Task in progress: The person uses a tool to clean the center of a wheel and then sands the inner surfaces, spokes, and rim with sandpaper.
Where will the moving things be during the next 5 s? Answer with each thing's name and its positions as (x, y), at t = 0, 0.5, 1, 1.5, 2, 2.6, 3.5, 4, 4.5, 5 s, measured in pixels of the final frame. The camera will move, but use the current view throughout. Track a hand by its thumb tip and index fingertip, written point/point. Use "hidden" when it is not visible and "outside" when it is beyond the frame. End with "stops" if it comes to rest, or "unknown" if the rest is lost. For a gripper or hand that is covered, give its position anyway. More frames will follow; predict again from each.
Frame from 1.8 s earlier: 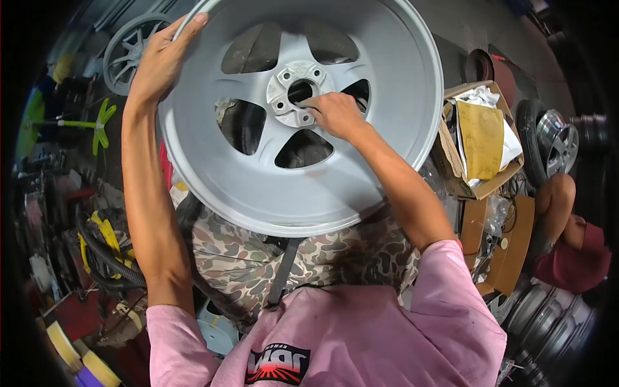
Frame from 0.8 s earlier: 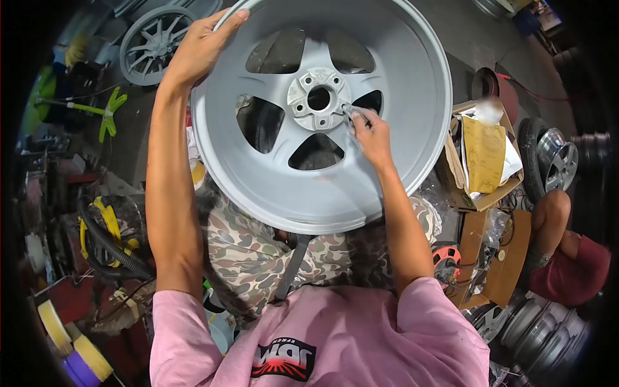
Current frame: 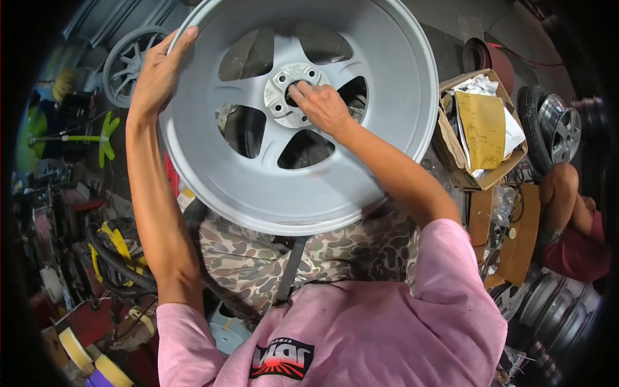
gray five-spoke wheel: (298, 101) (294, 103) (296, 102) (304, 100) (308, 99) (307, 101) (308, 104) (306, 105) (298, 103) (262, 82)
small folded gray sandpaper: (292, 89) (293, 88) (303, 97) (289, 97) (291, 98) (287, 97) (290, 98) (289, 101) (324, 104) (362, 110)
left hand: (194, 30)/(200, 29) (196, 34)/(202, 31) (195, 34)/(202, 31) (194, 29)/(199, 34) (194, 30)/(197, 35) (192, 34)/(195, 39) (192, 33)/(194, 38) (191, 34)/(194, 39) (194, 34)/(201, 28) (244, 58)/(247, 36)
right hand: (303, 102)/(300, 96) (311, 98)/(306, 91) (308, 102)/(309, 103) (298, 103)/(295, 101) (293, 102)/(289, 101) (294, 104)/(291, 99) (296, 97)/(293, 98) (293, 98)/(290, 97) (313, 102)/(314, 103) (369, 109)/(365, 116)

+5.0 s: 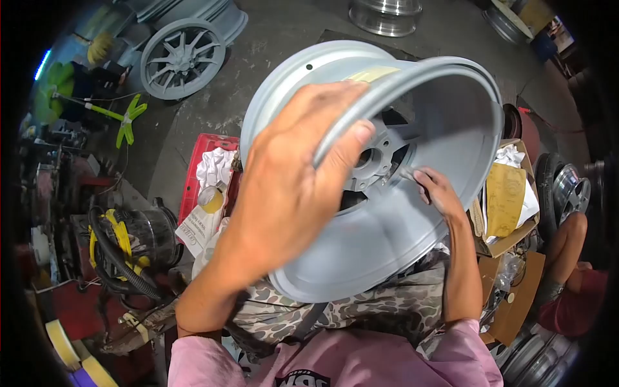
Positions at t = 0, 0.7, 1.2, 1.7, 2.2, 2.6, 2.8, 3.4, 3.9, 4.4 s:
gray five-spoke wheel: (372, 164) (381, 165) (392, 187) (385, 180) (382, 172) (376, 165) (372, 162) (373, 165) (368, 160) (353, 151)
small folded gray sandpaper: (408, 174) (371, 165) (451, 207) hidden hidden hidden hidden hidden hidden hidden
crumpled white rag: (441, 268) (441, 268) (441, 268) (441, 268) (441, 268) (441, 268) (441, 268) (441, 268) (441, 268) (434, 256)
left hand: (363, 131)/(362, 96) (376, 142)/(368, 100) (320, 104)/(314, 88) (303, 109)/(296, 85) (324, 86)/(310, 73) (316, 81)/(305, 67) (314, 76)/(298, 62) (316, 80)/(301, 64) (305, 73)/(291, 62) (277, 59)/(265, 49)
right hand: (416, 175)/(410, 180) (366, 204)/(368, 201) (456, 209)/(447, 205) (406, 303)/(407, 302) (435, 295)/(439, 294) (398, 314)/(404, 313) (414, 311)/(422, 316) (416, 296)/(426, 293) (415, 294)/(426, 292) (443, 262)/(453, 260)

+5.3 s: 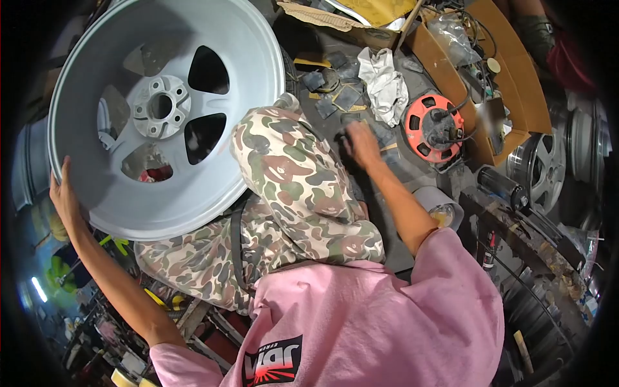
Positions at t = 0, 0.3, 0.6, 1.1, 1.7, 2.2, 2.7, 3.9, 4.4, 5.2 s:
gray five-spoke wheel: (163, 110) (164, 109) (164, 110) (162, 109) (164, 108) (163, 108) (147, 120) (94, 158) (96, 165) (96, 174)
dark sandpaper with yellow backing: hidden hidden hidden hidden (341, 144) (362, 151) (377, 63) (186, 47) (176, 74) (123, 103)
left hand: (65, 162)/(65, 158) (66, 161)/(65, 156) (65, 162)/(65, 157) (66, 160)/(66, 155) (66, 159)/(67, 156) (65, 161)/(65, 155) (57, 162)/(65, 154) (52, 174)/(61, 154) stops
right hand: (345, 141)/(346, 128) (338, 162)/(341, 154) (383, 137)/(391, 129) (347, 133)/(352, 126) (355, 142)/(354, 140) (365, 153)/(369, 162) (374, 75)/(375, 71) (193, 63)/(181, 53) (166, 79)/(179, 69) (131, 112)/(133, 106)

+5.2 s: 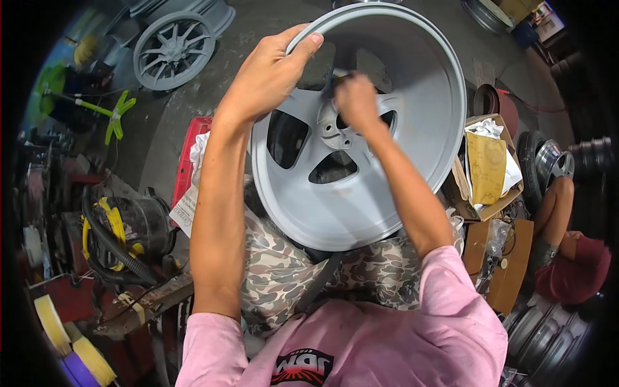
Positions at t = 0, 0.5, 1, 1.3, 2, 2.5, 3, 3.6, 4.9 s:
gray five-spoke wheel: (352, 124) (344, 128) (348, 124) (352, 125) (345, 126) (340, 138) (341, 138) (346, 153) (379, 175)
dark sandpaper with yellow backing: (341, 76) (339, 78) (374, 96) (348, 81) (379, 115) (374, 146) (393, 170) (415, 203) hidden
left hand: (320, 36)/(325, 30) (321, 39)/(325, 36) (325, 39)/(329, 34) (321, 40)/(325, 33) (323, 38)/(327, 31) (322, 40)/(330, 35) (323, 40)/(329, 38) (334, 46)/(340, 42) (390, 119)/(386, 88)
right hand: (339, 93)/(341, 89) (341, 87)/(342, 85) (378, 91)/(377, 101) (343, 81)/(343, 80) (380, 113)/(378, 125) (377, 151)/(376, 155) (339, 234)/(326, 222) (421, 211)/(410, 199) (351, 275)/(342, 245)

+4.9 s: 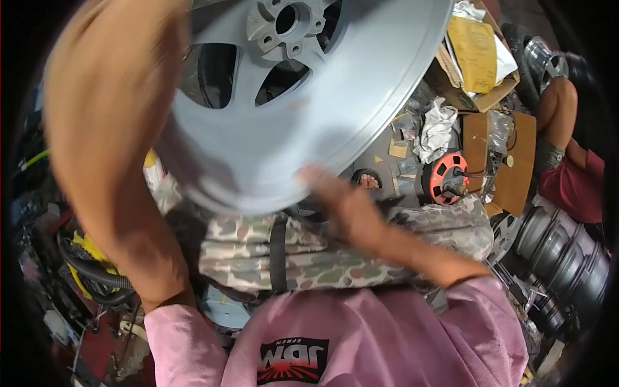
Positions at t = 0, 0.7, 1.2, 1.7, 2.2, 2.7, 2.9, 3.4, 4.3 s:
gray five-spoke wheel: (292, 48) (323, 52) (343, 67) (356, 77) (316, 69) (335, 96) (339, 95) (331, 81) (314, 72)
dark sandpaper with yellow backing: hidden (365, 179) (331, 199) (321, 203) (349, 156) (314, 183) (326, 170) (263, 210) (384, 130)
right hand: (333, 207)/(309, 173) (372, 203)/(368, 192) (337, 211)/(340, 205) (334, 210)/(337, 207) (354, 176)/(345, 162) (331, 200)/(321, 186) (336, 182)/(326, 170) (288, 225)/(277, 206) (384, 150)/(379, 131)

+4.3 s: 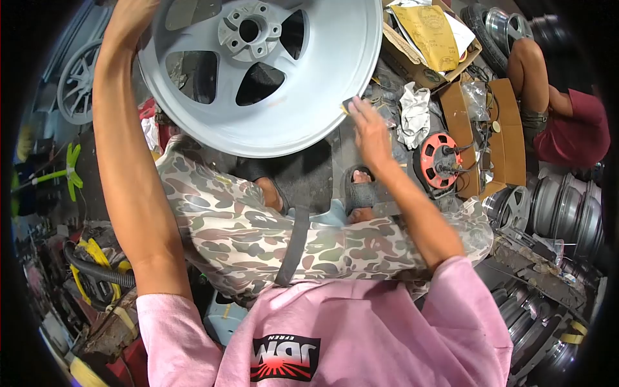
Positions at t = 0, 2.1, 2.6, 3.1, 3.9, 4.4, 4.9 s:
gray five-spoke wheel: (255, 41) (241, 51) (256, 53) (259, 56) (280, 37) (282, 33) (281, 28)
dark sandpaper with yellow backing: (349, 105) (342, 97) (353, 77) (378, 155) hidden hidden hidden
right hand: (354, 125)/(344, 106) (349, 107)/(344, 100) (362, 86)/(353, 76) (383, 151)/(382, 145) (374, 154)/(378, 145) (365, 151)/(372, 145) (474, 131)/(477, 131)

